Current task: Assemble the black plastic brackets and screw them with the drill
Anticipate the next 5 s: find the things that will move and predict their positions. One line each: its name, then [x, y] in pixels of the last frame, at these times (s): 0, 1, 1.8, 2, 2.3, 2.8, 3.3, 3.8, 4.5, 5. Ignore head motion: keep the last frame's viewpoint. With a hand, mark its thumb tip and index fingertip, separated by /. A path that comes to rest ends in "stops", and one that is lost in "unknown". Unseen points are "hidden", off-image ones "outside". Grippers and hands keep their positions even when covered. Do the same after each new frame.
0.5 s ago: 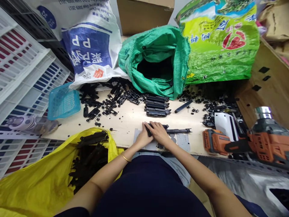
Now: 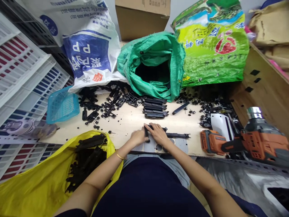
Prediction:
black hinged bracket assembly: [164, 131] [168, 128] [168, 128] [169, 129] [168, 129] [165, 129] [159, 150] [165, 137] [158, 122] [156, 123]
black plastic bracket body: [181, 108] [181, 108] [181, 108] [181, 108] [181, 108] [181, 108] [181, 108] [181, 108] [190, 115] [181, 132]
left hand: [147, 136]/[144, 128] [167, 141]/[164, 138] [162, 126]/[168, 135] [164, 125]/[168, 129] [164, 125]/[167, 129] [157, 135]/[159, 127] [161, 158]/[159, 153] [171, 141]/[169, 130] [163, 124]/[162, 113] [123, 105]/[123, 104]
right hand: [152, 132]/[144, 125] [172, 118]/[166, 127] [171, 120]/[165, 128] [174, 120]/[167, 127] [174, 119]/[169, 127] [185, 124]/[190, 121] [165, 160]/[173, 165] [169, 133]/[159, 130] [188, 116]/[191, 116] [187, 131]/[185, 130]

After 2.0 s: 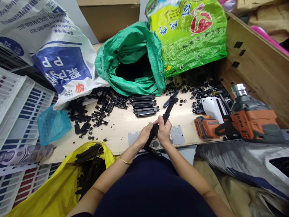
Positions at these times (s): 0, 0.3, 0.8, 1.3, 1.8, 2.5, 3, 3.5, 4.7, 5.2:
black hinged bracket assembly: [159, 124] [159, 124] [158, 123] [151, 148] [155, 133] [149, 118] [147, 120] stops
black plastic bracket body: [170, 100] [170, 100] [170, 100] [170, 100] [170, 100] [179, 104] [174, 123] [169, 124] [152, 133] [153, 132]
short black plastic link: hidden hidden hidden hidden hidden hidden hidden [136, 131] [146, 132] [146, 131]
left hand: [151, 122]/[158, 124] [151, 122]/[158, 123] [150, 132]/[150, 124] [150, 157]/[150, 152] [157, 138]/[156, 126] [153, 119]/[150, 109] [113, 109]/[112, 108] [136, 132]/[136, 125] [147, 132]/[146, 129] [146, 132]/[147, 128]
right hand: [159, 114]/[155, 122] [160, 113]/[158, 122] [173, 115]/[178, 111] [154, 158]/[164, 161] [157, 128]/[149, 127] [177, 106]/[180, 104] [179, 121]/[178, 120] [171, 122]/[175, 113] [153, 135]/[149, 129] [151, 133]/[148, 129]

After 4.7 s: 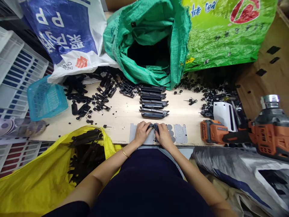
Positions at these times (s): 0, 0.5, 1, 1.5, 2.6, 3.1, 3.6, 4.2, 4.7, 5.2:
black plastic bracket body: [156, 128] [157, 128] [156, 126] [155, 127] [155, 127] [156, 135] [155, 135] [155, 135] [150, 133] [157, 128]
short black plastic link: [150, 126] [151, 125] [152, 125] [152, 125] [152, 128] [148, 129] [147, 129] [147, 129] [148, 135] [150, 143]
left hand: [151, 127]/[151, 123] [151, 127]/[152, 123] [151, 126]/[152, 123] [151, 125]/[152, 122] [153, 125]/[153, 121] [149, 127]/[151, 123] [148, 128]/[150, 123] [149, 127]/[150, 123] [142, 131]/[141, 118] [156, 132]/[157, 129]
right hand: [157, 131]/[154, 124] [155, 128]/[153, 124] [155, 127]/[152, 122] [155, 127]/[152, 121] [155, 129]/[152, 121] [163, 125]/[160, 120] [200, 76]/[205, 73] [199, 91]/[200, 94] [189, 123]/[184, 122] [175, 131]/[180, 135]

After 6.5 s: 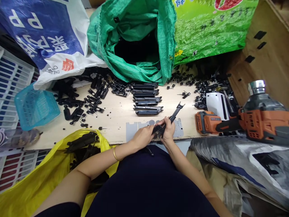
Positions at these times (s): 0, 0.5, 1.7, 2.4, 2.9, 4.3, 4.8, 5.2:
black plastic bracket body: [157, 130] [152, 125] [146, 122] [146, 122] [146, 122] [146, 123] stops
short black plastic link: [149, 150] [138, 135] [139, 130] stops
black forked bracket arm: [174, 115] [170, 124] [169, 123] stops
black-headed screw: hidden hidden hidden hidden [130, 83] [122, 117] [131, 120] [130, 123]
left hand: [153, 134]/[155, 129] [148, 124]/[152, 121] [112, 94]/[116, 91] [112, 100]/[116, 99] [131, 85]/[130, 80] [123, 118]/[124, 114] [131, 122]/[132, 121] [131, 123]/[131, 122]
right hand: [165, 115]/[163, 121] [161, 129]/[161, 125] [175, 88]/[173, 84] [174, 93]/[174, 92] [172, 94]/[169, 91] [161, 121]/[158, 118] [156, 124]/[151, 122] [155, 125]/[152, 122]

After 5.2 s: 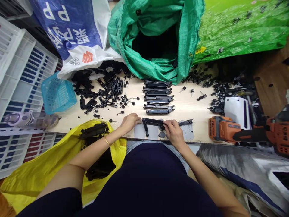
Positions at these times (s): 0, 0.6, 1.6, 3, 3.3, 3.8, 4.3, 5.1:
black hinged bracket assembly: [159, 111] [159, 111] [166, 112] [162, 112] stops
black plastic bracket body: [153, 122] [159, 123] [173, 131] [169, 131] [173, 127] [173, 122] [175, 119] [172, 119]
short black plastic link: [146, 128] [147, 132] [169, 146] [162, 151] [162, 142] hidden hidden hidden
black forked bracket arm: [180, 124] [179, 124] [201, 121] [186, 110] [199, 114] [199, 115] [200, 118] [179, 118]
left hand: [140, 120]/[141, 119] [151, 124]/[151, 121] [166, 119]/[170, 115] [173, 122]/[175, 128] [171, 144]/[174, 121] [176, 125]/[185, 115] [185, 124]/[188, 116] [165, 126]/[176, 112]
right hand: [166, 125]/[162, 122] [170, 127]/[170, 121] [202, 120]/[193, 124] [181, 115]/[173, 122] [191, 114]/[182, 121] [203, 110]/[194, 117] [200, 113]/[195, 118] [184, 128]/[187, 124]

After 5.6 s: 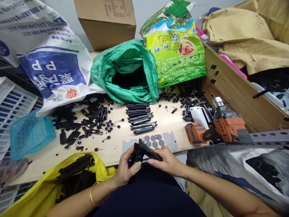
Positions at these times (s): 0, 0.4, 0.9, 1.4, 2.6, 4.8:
black plastic bracket body: [142, 151] [150, 145] [144, 138] [144, 132] stops
black forked bracket arm: [151, 153] [157, 141] hidden hidden hidden hidden
orange cordless drill: [218, 130] [218, 130] [215, 128] hidden [132, 101] [151, 130]
left hand: [141, 162]/[144, 150] [154, 155]/[151, 137] [157, 140]/[154, 127] [151, 111]/[142, 104] [152, 114]/[149, 112] [156, 134]/[152, 125]
right hand: [146, 164]/[156, 167] [156, 141]/[147, 136] [203, 131]/[205, 127] unknown

